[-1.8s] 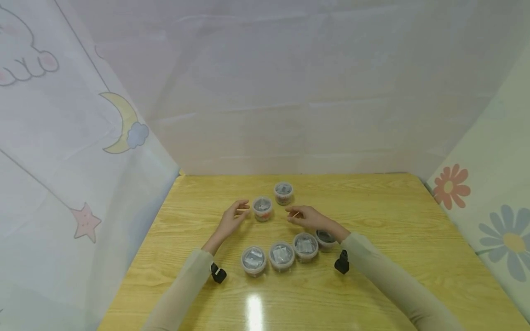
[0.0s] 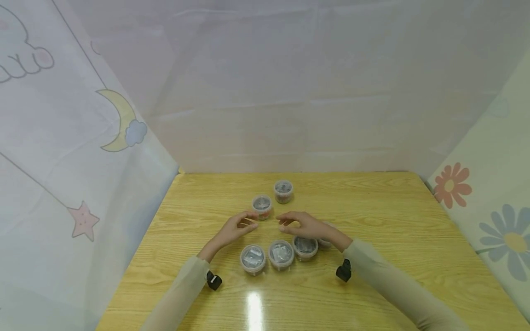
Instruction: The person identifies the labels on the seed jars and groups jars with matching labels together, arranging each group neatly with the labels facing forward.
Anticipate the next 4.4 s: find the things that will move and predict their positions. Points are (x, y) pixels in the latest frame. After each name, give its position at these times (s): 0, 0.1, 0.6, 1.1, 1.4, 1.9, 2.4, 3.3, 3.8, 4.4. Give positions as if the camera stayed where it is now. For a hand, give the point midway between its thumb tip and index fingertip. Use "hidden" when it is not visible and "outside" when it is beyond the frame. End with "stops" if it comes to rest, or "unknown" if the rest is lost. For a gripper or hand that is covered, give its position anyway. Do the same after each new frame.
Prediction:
left hand: (262, 222) (262, 223) (262, 226) (263, 229) (264, 233) (265, 237) (262, 243) (258, 254) (257, 258) (258, 260)
right hand: (285, 225) (284, 226) (281, 229) (279, 232) (276, 234) (274, 239) (271, 246) (269, 252) (268, 256) (266, 259)

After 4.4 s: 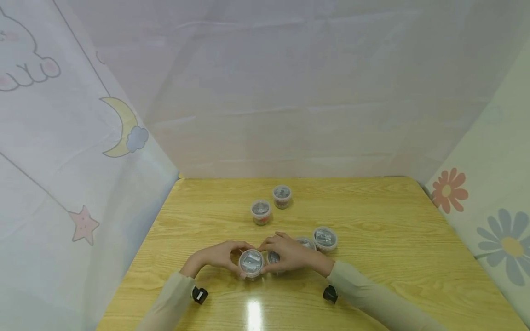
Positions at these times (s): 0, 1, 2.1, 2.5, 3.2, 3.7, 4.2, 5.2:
clear seed jar with red label: (252, 264) (253, 260) (254, 255) (256, 251) (257, 249) (257, 246) (258, 244) (260, 241)
left hand: (256, 264) (257, 260) (258, 253) (260, 250) (260, 247) (261, 245) (261, 243) (263, 239)
right hand: (264, 263) (263, 260) (265, 254) (266, 251) (267, 249) (268, 247) (269, 245) (271, 242)

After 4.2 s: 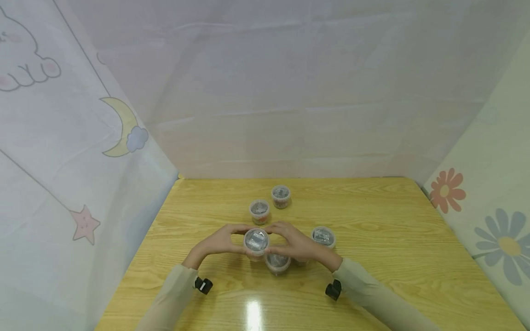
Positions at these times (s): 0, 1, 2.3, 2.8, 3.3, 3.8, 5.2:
clear seed jar with red label: (257, 244) (258, 241) (264, 239) (267, 236) (271, 235) (275, 235) (281, 234)
left hand: (259, 242) (262, 239) (267, 237) (271, 235) (275, 233) (279, 234) (287, 233)
right hand: (268, 244) (269, 242) (276, 239) (279, 236) (283, 234) (287, 234) (294, 234)

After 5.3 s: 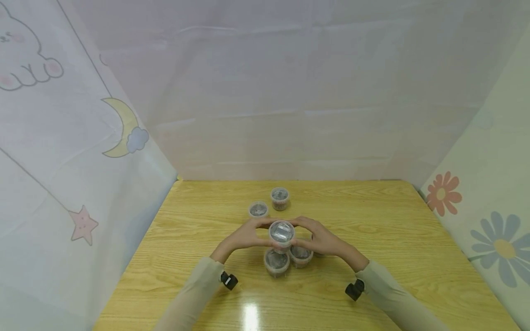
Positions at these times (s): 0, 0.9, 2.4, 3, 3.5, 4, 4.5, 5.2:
clear seed jar with red label: (282, 235) (286, 231) (287, 228) (285, 222) stops
left hand: (286, 234) (290, 228) (290, 223) (288, 219) stops
right hand: (294, 235) (295, 231) (298, 222) stops

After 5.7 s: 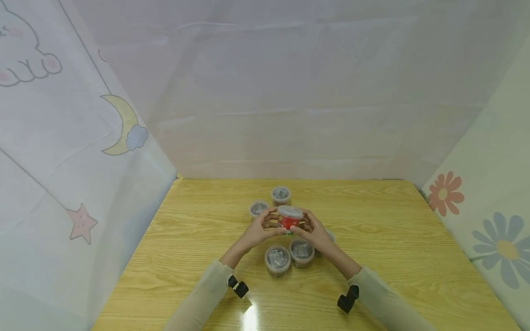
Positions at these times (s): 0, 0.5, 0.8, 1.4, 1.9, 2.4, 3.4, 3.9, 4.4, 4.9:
clear seed jar with red label: (290, 220) (289, 220) (289, 220) (287, 218) (290, 219) (288, 218) (288, 213) (286, 210) (283, 207) (282, 206)
left hand: (286, 219) (287, 219) (287, 219) (286, 217) (286, 216) (283, 211) (283, 206) stops
right hand: (299, 220) (301, 218) (301, 219) (300, 217) (301, 215) (301, 213) (300, 205) (297, 204) stops

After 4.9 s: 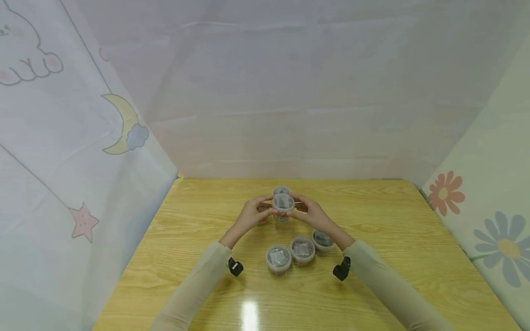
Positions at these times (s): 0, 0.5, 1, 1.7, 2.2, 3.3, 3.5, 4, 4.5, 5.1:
left hand: (281, 204) (282, 206) (281, 208) (283, 212) (282, 213) (282, 213) (282, 213) (280, 217) (279, 222) (279, 227)

